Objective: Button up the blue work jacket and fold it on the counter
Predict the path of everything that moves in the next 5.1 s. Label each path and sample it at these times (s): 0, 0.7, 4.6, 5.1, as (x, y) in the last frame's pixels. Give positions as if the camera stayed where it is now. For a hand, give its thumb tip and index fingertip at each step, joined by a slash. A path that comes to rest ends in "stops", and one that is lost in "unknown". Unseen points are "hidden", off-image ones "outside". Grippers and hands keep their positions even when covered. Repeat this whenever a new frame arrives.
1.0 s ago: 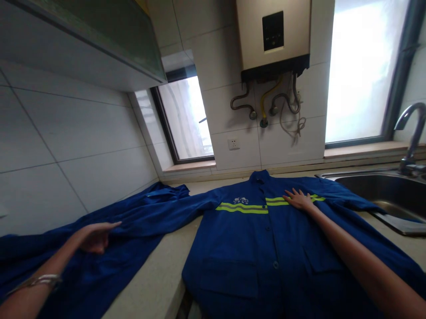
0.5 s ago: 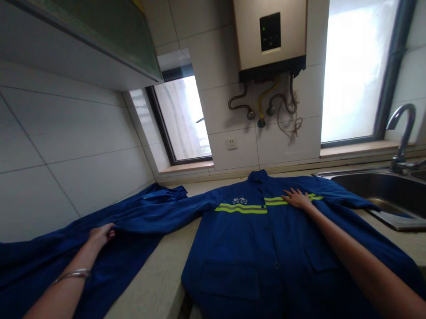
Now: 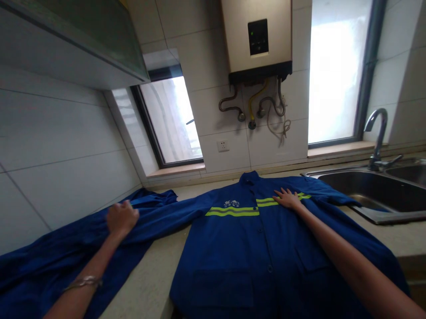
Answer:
left hand: (148, 207)/(142, 204) (233, 206)/(232, 199) (258, 186)/(257, 188) unknown

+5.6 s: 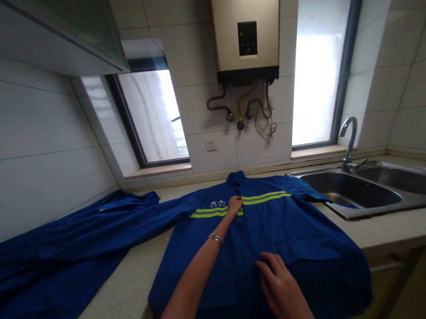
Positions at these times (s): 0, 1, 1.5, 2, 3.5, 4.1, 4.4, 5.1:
blue work jacket with reflective stripes: (248, 234) (247, 233) (247, 231) (248, 230) (249, 226) stops
right hand: (268, 279)/(255, 266) (280, 198)/(280, 189) (282, 185)/(287, 190) (260, 182)/(261, 179) (230, 187)/(233, 184) (233, 184)/(234, 183) (237, 178)/(240, 175) (228, 180)/(231, 172)

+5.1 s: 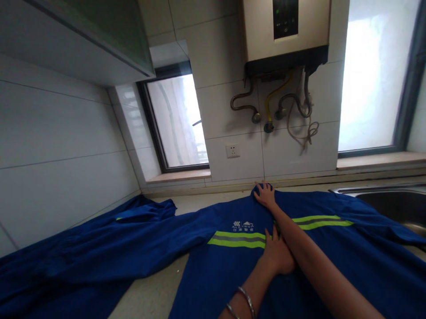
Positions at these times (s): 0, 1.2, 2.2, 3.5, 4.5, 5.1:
blue work jacket with reflective stripes: (283, 259) (283, 259) (284, 261) (294, 266) (286, 262) (285, 261)
left hand: (301, 257)/(298, 232) (298, 253)/(297, 231) (303, 252)/(297, 235) (320, 262)/(315, 248) (301, 250)/(287, 230) (304, 261)/(293, 230)
right hand: (255, 193)/(257, 182) (256, 190)/(257, 186) (278, 190)/(278, 187) unknown

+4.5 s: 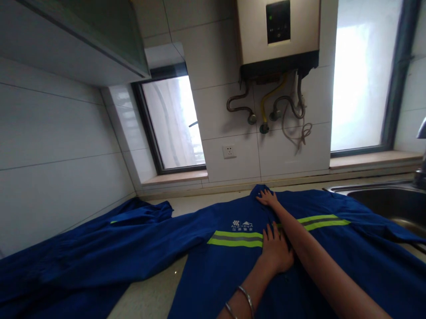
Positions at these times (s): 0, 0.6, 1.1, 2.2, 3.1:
blue work jacket with reflective stripes: (282, 259) (281, 258) hidden (292, 277) (292, 277)
left hand: (296, 246)/(282, 227) (299, 256)/(288, 227) (291, 240)/(276, 224) (284, 235)/(274, 223) (231, 230)/(228, 219)
right hand: (256, 196)/(261, 190) (249, 194)/(252, 192) unknown

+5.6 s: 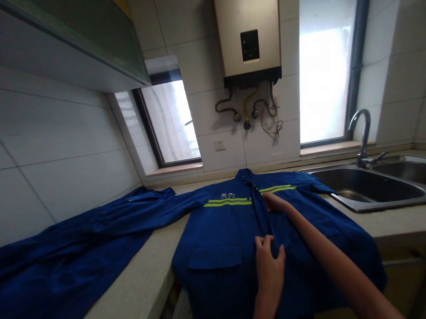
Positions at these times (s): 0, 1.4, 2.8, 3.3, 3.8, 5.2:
right hand: (261, 198)/(264, 203) (261, 186)/(259, 183) (260, 188)/(254, 185) (258, 188)/(252, 187) (254, 189)/(249, 188) (253, 193)/(248, 187)

